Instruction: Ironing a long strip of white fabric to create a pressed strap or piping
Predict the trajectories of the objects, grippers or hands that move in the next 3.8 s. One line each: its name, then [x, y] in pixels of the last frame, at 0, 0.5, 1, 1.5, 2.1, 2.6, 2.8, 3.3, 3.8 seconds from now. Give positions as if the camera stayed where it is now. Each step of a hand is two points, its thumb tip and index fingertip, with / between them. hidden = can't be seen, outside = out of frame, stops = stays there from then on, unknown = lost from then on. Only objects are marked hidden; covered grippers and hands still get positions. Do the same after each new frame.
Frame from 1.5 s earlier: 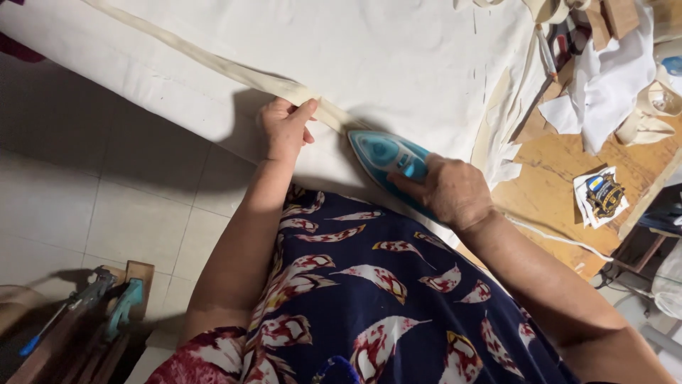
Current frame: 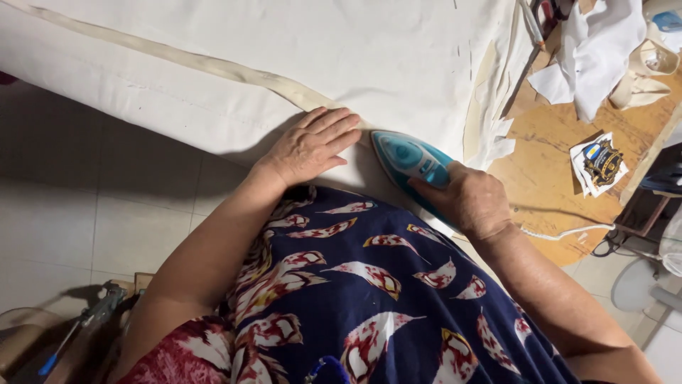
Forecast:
teal and white steam iron: [418, 166] [383, 146] [361, 129] [336, 110] [288, 82] [261, 71] [254, 68] [253, 69] [245, 64]
long cream fabric strip: [293, 93] [253, 75] [188, 55] [154, 28] [89, 3] [78, 13] [66, 9] outside outside
left hand: [343, 161]/[360, 129] [309, 135]/[320, 103] [262, 78]/[266, 76] [210, 46]/[215, 62] [160, 12]/[169, 30] [191, 31]/[178, 6] [179, 22]/[180, 14] [167, 22]/[155, 15] [160, 16]/[163, 18]
right hand: [411, 186]/[449, 186] [381, 164]/[420, 159] [356, 146]/[397, 140] [327, 126]/[373, 124] [278, 99]/[328, 96] [249, 87]/[303, 84] [243, 86]/[297, 84] [243, 88]/[297, 84] [233, 82]/[289, 81]

